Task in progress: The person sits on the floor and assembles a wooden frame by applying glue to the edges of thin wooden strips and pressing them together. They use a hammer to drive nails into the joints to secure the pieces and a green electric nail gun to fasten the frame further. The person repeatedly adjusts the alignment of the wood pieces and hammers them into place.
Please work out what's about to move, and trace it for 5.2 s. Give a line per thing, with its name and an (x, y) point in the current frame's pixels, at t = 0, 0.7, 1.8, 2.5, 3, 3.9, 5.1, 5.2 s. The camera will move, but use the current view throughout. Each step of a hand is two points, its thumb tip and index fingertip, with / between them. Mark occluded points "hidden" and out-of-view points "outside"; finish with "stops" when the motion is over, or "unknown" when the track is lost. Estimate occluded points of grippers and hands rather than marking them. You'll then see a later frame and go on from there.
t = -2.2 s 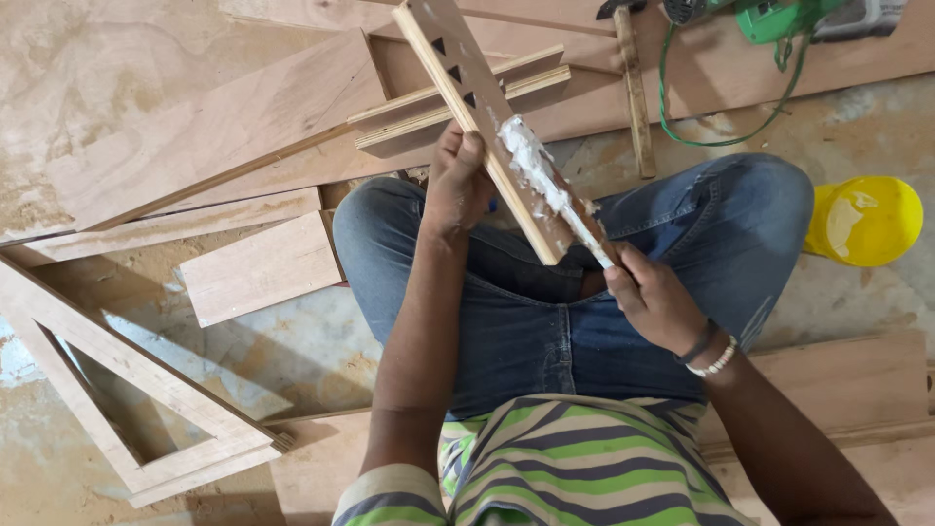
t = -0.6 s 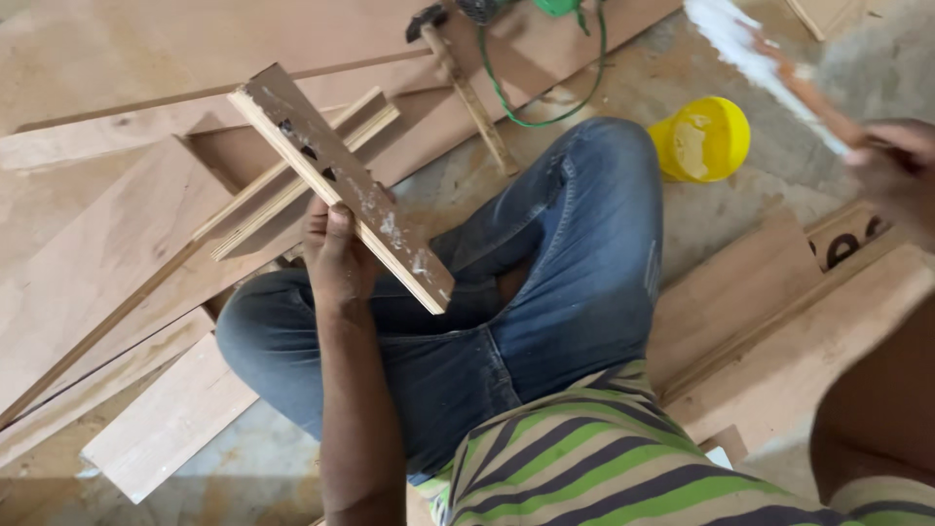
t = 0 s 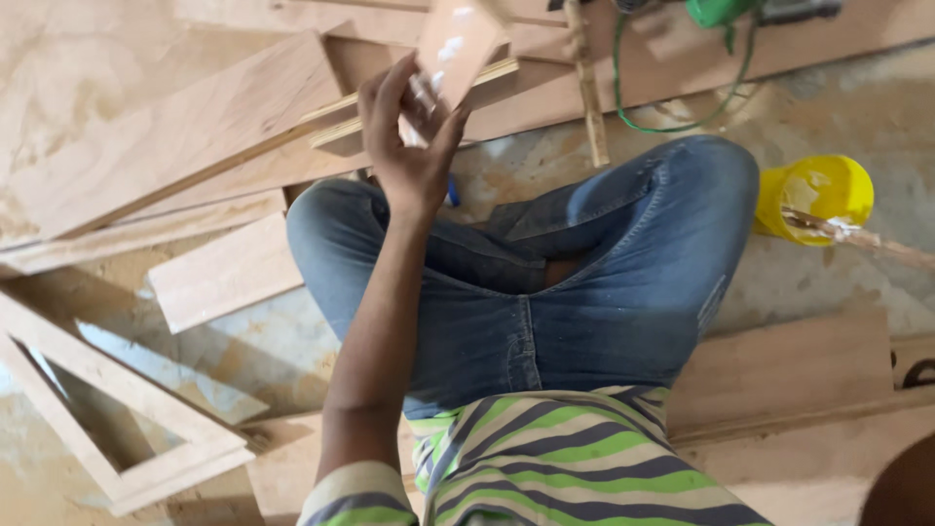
narrow plywood strip: (453, 51) (454, 106) (387, 41) (406, 43) (402, 42) (399, 48) (394, 54) (396, 57)
plywood box assembly: (402, 110) (402, 110) (402, 110) (402, 110) (402, 110) (404, 61) (393, 45) (395, 48)
left hand: (462, 111)/(413, 62) (472, 133)/(482, 92) (281, 74)/(272, 80) (307, 75)/(311, 103) (300, 73)/(308, 104) (303, 87)/(314, 116) (305, 90)/(299, 100) (308, 93)/(302, 104)
right hand: (849, 191)/(877, 189) (579, 97)/(561, 117) (484, 8)/outside outside/(510, 1) outside/(498, 0) outside (488, 7)/(479, 2) (490, 11)/(483, 5)

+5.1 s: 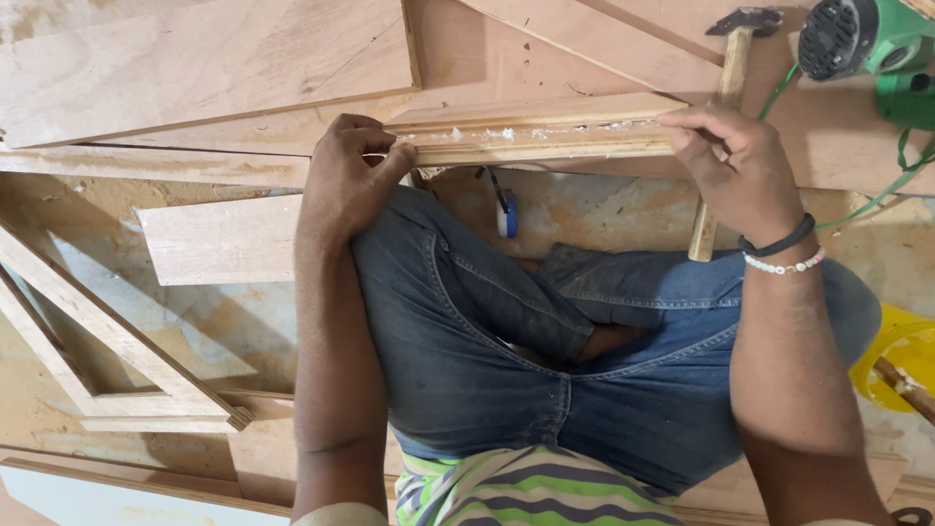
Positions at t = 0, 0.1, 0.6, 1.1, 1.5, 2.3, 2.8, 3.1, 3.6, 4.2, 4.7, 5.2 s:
narrow plywood strip: (533, 143) (533, 145) (538, 128) (540, 121) (538, 120) (534, 117) (531, 118) (532, 117) (532, 116) (532, 111) (540, 103) (539, 103)
left hand: (410, 149)/(395, 145) (412, 152)/(396, 148) (410, 134)/(395, 143) (408, 130)/(391, 135) (412, 126)/(395, 132) (413, 122)/(393, 132) (415, 123)/(391, 130) (418, 122)/(385, 132) (418, 119)/(388, 130) (420, 115)/(387, 126) (402, 106)/(402, 113) (431, 133)/(412, 118)
right hand: (672, 135)/(661, 119) (671, 140)/(663, 123) (675, 117)/(670, 98) (669, 111)/(681, 95) (662, 111)/(680, 89) (654, 108)/(683, 99) (646, 106)/(679, 105) (649, 108)/(680, 106) (648, 105)/(679, 106) (649, 101)/(677, 98) (679, 109)/(681, 109) (662, 114)/(663, 113)

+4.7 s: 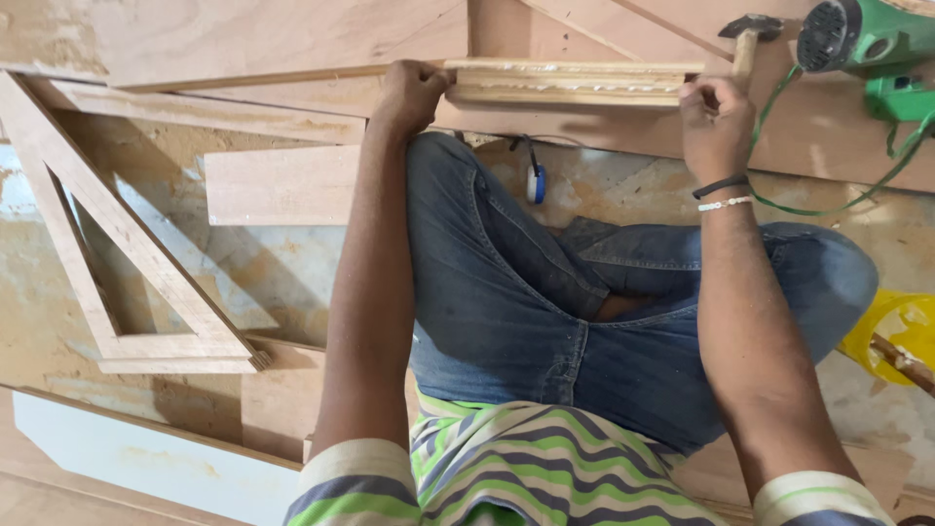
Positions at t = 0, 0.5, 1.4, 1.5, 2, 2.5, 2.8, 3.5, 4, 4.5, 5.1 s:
wooden-handled hammer: (742, 66) (742, 66) (742, 66) (742, 66) (742, 66) (742, 66) (742, 66) (742, 66) (747, 136) (760, 135) (718, 120)
left hand: (449, 75)/(447, 85) (472, 99)/(455, 90) (473, 104)/(454, 104) (475, 104)/(452, 107) (478, 94)/(464, 81) (464, 82)/(457, 87) (468, 83)/(461, 88) (473, 95)/(459, 102) (462, 90)/(448, 95) (478, 95)/(457, 101) (472, 86)/(462, 94)
right hand: (687, 92)/(689, 95) (673, 96)/(673, 98) (673, 108)/(668, 98) (675, 109)/(672, 100) (675, 90)/(677, 82) (679, 85)/(670, 93) (686, 83)/(672, 94) (702, 97)/(713, 100) (719, 155)/(713, 165) (723, 162)/(729, 167) (705, 84)/(691, 99)

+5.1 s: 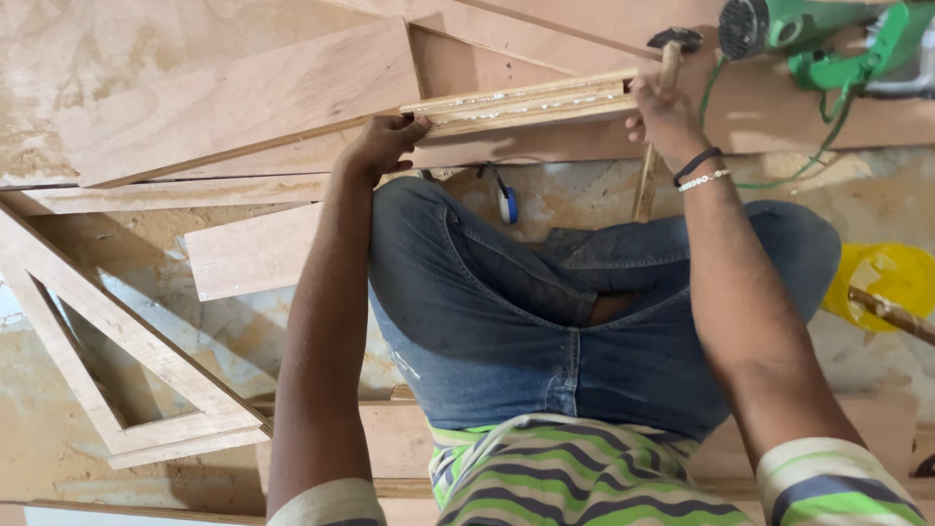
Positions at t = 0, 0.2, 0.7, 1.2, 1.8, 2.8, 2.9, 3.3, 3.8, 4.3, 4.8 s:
narrow plywood strip: (523, 104) (523, 109) (533, 108) (523, 132) (523, 150) hidden hidden hidden hidden hidden hidden
plywood box assembly: (523, 107) (523, 111) (532, 109) (524, 116) (526, 107) (520, 81) (523, 84) (539, 97) (525, 96) (535, 74) (535, 70)
wooden-handled hammer: (657, 117) (657, 117) (657, 117) (657, 117) (657, 117) (689, 86) (700, 106) (686, 158) (668, 156) (662, 125) (657, 129)
left hand: (428, 120)/(421, 128) (430, 119)/(419, 124) (436, 122)/(431, 121) (435, 144)/(427, 124) (419, 137)/(420, 132) (538, 106)/(536, 79) (541, 114)/(537, 86) (564, 123)/(556, 99) (471, 103)/(470, 80) (470, 67)/(413, 86) (435, 85)/(432, 92)
right hand: (639, 83)/(630, 98) (628, 90)/(620, 103) (636, 91)/(627, 108) (618, 139)/(621, 133) (624, 120)/(627, 129) (672, 94)/(670, 102) (695, 98)/(686, 106) (674, 166)/(661, 174) (662, 164)/(649, 170) (676, 140)/(660, 153) (666, 141)/(652, 153)

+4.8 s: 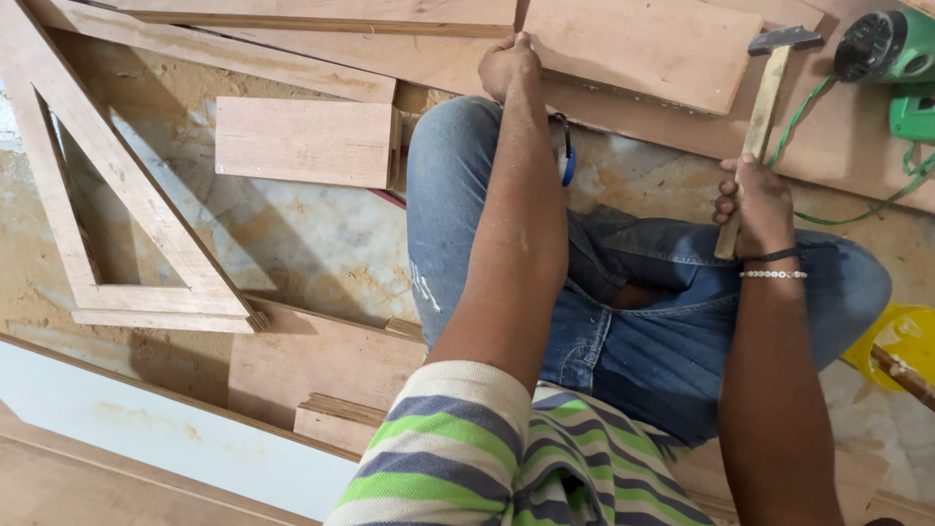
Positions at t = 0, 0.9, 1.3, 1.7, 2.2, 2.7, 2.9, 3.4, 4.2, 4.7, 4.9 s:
plywood box assembly: (637, 48) (691, 109) stops
wooden-handled hammer: (757, 139) (758, 132) (777, 178) (794, 219) (772, 140) (812, 229) stops
left hand: (524, 35)/(517, 42) (563, 10)/(526, 7) unknown
right hand: (749, 157)/(728, 167) (732, 155)/(731, 164) (719, 152)/(722, 150) (732, 141)/(736, 137) (767, 202)/(789, 178) (728, 258)/(687, 224) (785, 350)/(757, 298) outside (912, 194)/(898, 199) (859, 121)/(848, 128) (854, 144)/(846, 150)

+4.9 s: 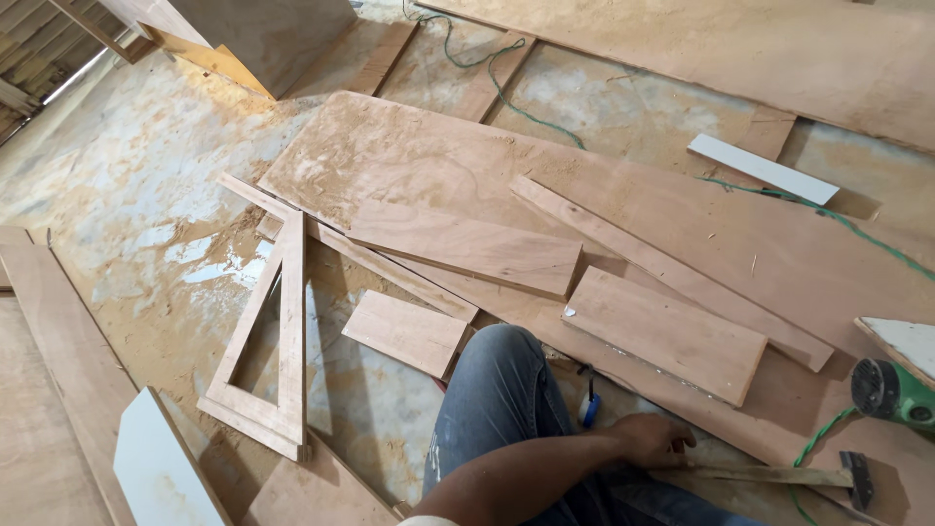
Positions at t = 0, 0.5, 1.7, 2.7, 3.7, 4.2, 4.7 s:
wooden-handled hammer: (774, 475) (774, 475) (774, 475) (780, 503) (778, 450) (741, 441) (730, 462)
left hand: (687, 466)/(688, 444) (699, 446)/(702, 449) (704, 436)/(695, 449) (702, 402)/(704, 393) (720, 392)/(720, 386) stops
right hand: (861, 437)/(855, 442) (848, 470)/(848, 473) (712, 443)/(712, 434) (760, 483)/outside (738, 484)/(759, 468) (704, 486)/(737, 468) (702, 497)/(719, 478)

